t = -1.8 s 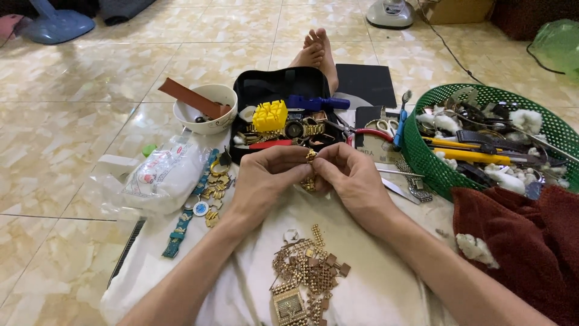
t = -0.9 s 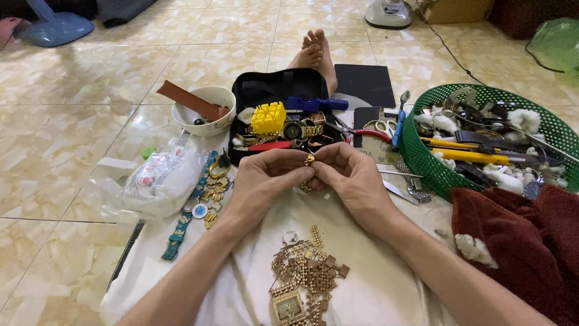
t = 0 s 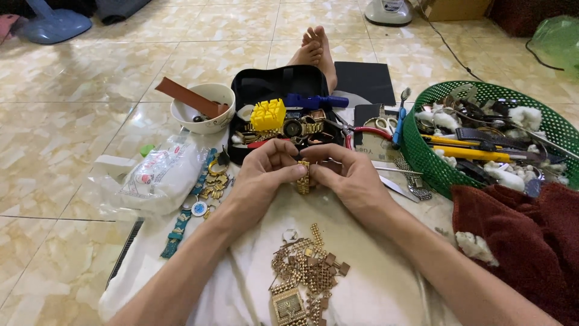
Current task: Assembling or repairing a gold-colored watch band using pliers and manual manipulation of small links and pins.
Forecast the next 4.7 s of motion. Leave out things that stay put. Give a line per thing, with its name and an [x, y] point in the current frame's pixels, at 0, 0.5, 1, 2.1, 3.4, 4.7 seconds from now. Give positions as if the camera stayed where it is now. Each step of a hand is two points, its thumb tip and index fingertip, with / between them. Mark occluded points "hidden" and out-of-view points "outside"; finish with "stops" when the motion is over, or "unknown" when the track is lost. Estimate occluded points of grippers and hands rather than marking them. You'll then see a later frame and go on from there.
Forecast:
gold watch with round dark dial: [304, 177] [306, 172] [303, 162] [296, 146] [294, 141] [303, 152]
left hand: [309, 170]/[300, 151] [303, 153]/[310, 143] [279, 133]/[289, 141] [282, 155]/[275, 116] [287, 172]/[284, 116] [316, 169]/[312, 140]
right hand: [310, 168]/[299, 147] [315, 162]/[309, 142] [317, 152]/[313, 145] [306, 173]/[299, 158] [305, 177]/[298, 163] [310, 164]/[307, 164]

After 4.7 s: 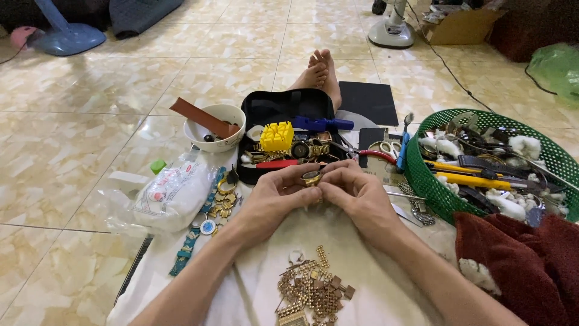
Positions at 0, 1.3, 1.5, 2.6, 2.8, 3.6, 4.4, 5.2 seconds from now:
gold watch with round dark dial: [311, 177] [272, 156] stops
square gold watch case: [293, 321] hidden hidden [293, 317] [293, 298] [298, 274] stops
pile of gold band links: [316, 289] hidden hidden [312, 313] [303, 285] [331, 282] stops
small watchmaker's hammer: [394, 194] [394, 194] [394, 194] [394, 194] [394, 194] [394, 194] [336, 196] [402, 219]
left hand: [324, 195]/[320, 165] [267, 160]/[262, 138] [265, 160]/[265, 140] [293, 179]/[295, 179] [294, 181]/[296, 180] [290, 185]/[301, 183] [338, 253]/[317, 232] [309, 248]/[315, 239]
right hand: [318, 189]/[315, 188] [313, 202]/[308, 187] [312, 202]/[307, 187] outside/[253, 279] [276, 324]/[259, 268] [342, 196]/[342, 183] [336, 198]/[337, 196] [315, 265]/[318, 251]

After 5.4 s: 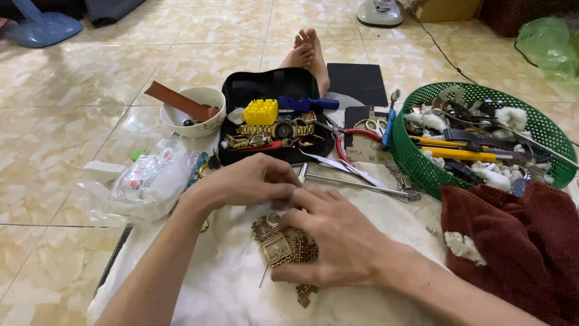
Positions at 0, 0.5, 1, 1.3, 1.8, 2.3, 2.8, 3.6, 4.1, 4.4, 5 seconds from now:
square gold watch case: [276, 248] [276, 232] [284, 174] [282, 177] [281, 179] [277, 179] [274, 177] stops
small gold link piece: hidden hidden hidden hidden hidden [294, 222] [296, 224] [298, 183] [296, 181] [293, 177] [292, 175]
left hand: [296, 191]/[301, 197] [299, 183]/[301, 188] [294, 186]/[294, 181] [290, 190]/[287, 179] [293, 193]/[289, 177] [291, 193]/[292, 184] [284, 185]/[288, 178] [281, 185]/[287, 175] [282, 187]/[286, 178] [284, 190]/[290, 180] [290, 189]/[292, 178]
right hand: [273, 280]/[276, 228] [274, 244]/[286, 228] [296, 187]/[293, 157] [294, 191]/[292, 169] [298, 186]/[288, 171] [296, 186]/[294, 172] [299, 222]/[303, 224] [306, 192]/[296, 178] [301, 184]/[294, 166] [293, 181]/[296, 162] [295, 179]/[309, 160]

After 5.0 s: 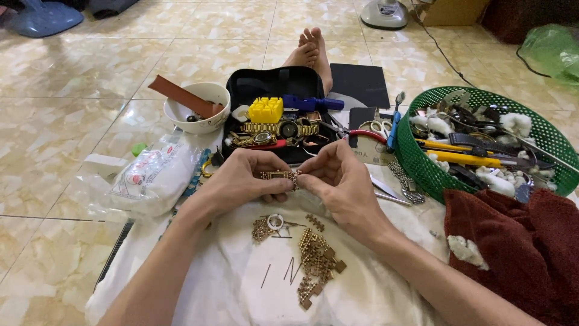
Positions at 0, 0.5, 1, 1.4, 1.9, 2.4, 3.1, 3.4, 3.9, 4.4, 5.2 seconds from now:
small watchmaker's hammer: [384, 196] [384, 196] [384, 196] [357, 183] [362, 172] [381, 192] stops
thin metal link pin: hidden hidden hidden hidden hidden hidden hidden hidden [288, 227] [289, 226] [305, 191]
left hand: [295, 190]/[297, 179] [293, 188]/[294, 178] [296, 178]/[299, 170] [293, 179]/[294, 171] [294, 182]/[296, 175] stops
right hand: [300, 180]/[314, 161] [299, 179]/[313, 167] [303, 179]/[318, 170] [312, 201]/[306, 195] [306, 215]/[305, 192] [305, 209]/[305, 203] [286, 224]/[296, 223] [286, 232]/[292, 226] [289, 218]/[296, 222] [294, 226]/[289, 225] [307, 202]/[304, 188]

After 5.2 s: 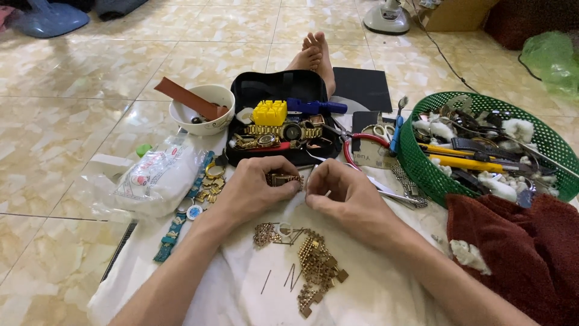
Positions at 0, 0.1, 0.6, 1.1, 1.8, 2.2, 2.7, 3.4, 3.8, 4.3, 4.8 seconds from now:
small watchmaker's hammer: [387, 196] [387, 196] [387, 196] [387, 196] [387, 196] [387, 196] [387, 196] [339, 180] [344, 169] stops
thin metal link pin: [308, 193] [308, 190] [307, 172] [298, 173] [298, 172] [298, 173] [299, 173] hidden hidden hidden hidden
right hand: [310, 204]/[307, 190] [311, 205]/[311, 189] [314, 170]/[322, 159] [301, 171]/[318, 161] [299, 169]/[318, 160] [300, 169]/[317, 162] [303, 171]/[311, 162] [332, 183]/[334, 180] [327, 167]/[323, 163] [333, 162]/[323, 160] [322, 171]/[314, 172]

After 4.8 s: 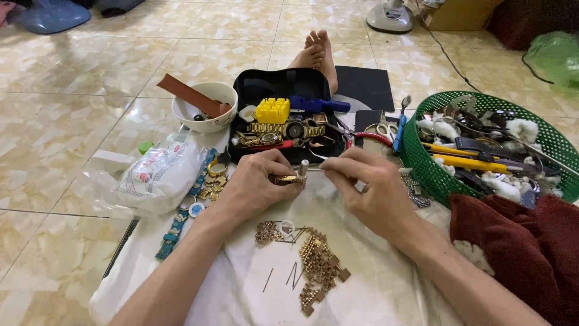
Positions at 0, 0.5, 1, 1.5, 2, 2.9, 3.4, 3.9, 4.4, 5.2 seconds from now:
small watchmaker's hammer: [346, 169] [347, 171] [348, 170] [348, 168] [345, 173] [350, 185] [348, 184] [357, 188] stops
left hand: [298, 187]/[304, 181] [301, 186]/[304, 181] [300, 186]/[304, 183] [298, 188]/[303, 181] [296, 188]/[303, 182] [300, 163]/[287, 148] [309, 179]/[307, 166] [302, 179]/[301, 170] [304, 175]/[301, 168] [298, 175]/[301, 169]
right hand: [326, 170]/[318, 170] [329, 170]/[321, 170] [336, 168]/[327, 166] [338, 160]/[326, 155] [328, 172]/[319, 166] [311, 187]/[305, 178] [314, 176]/[314, 170] [262, 242]/[265, 225] [293, 205]/[283, 199] [292, 222]/[290, 217]

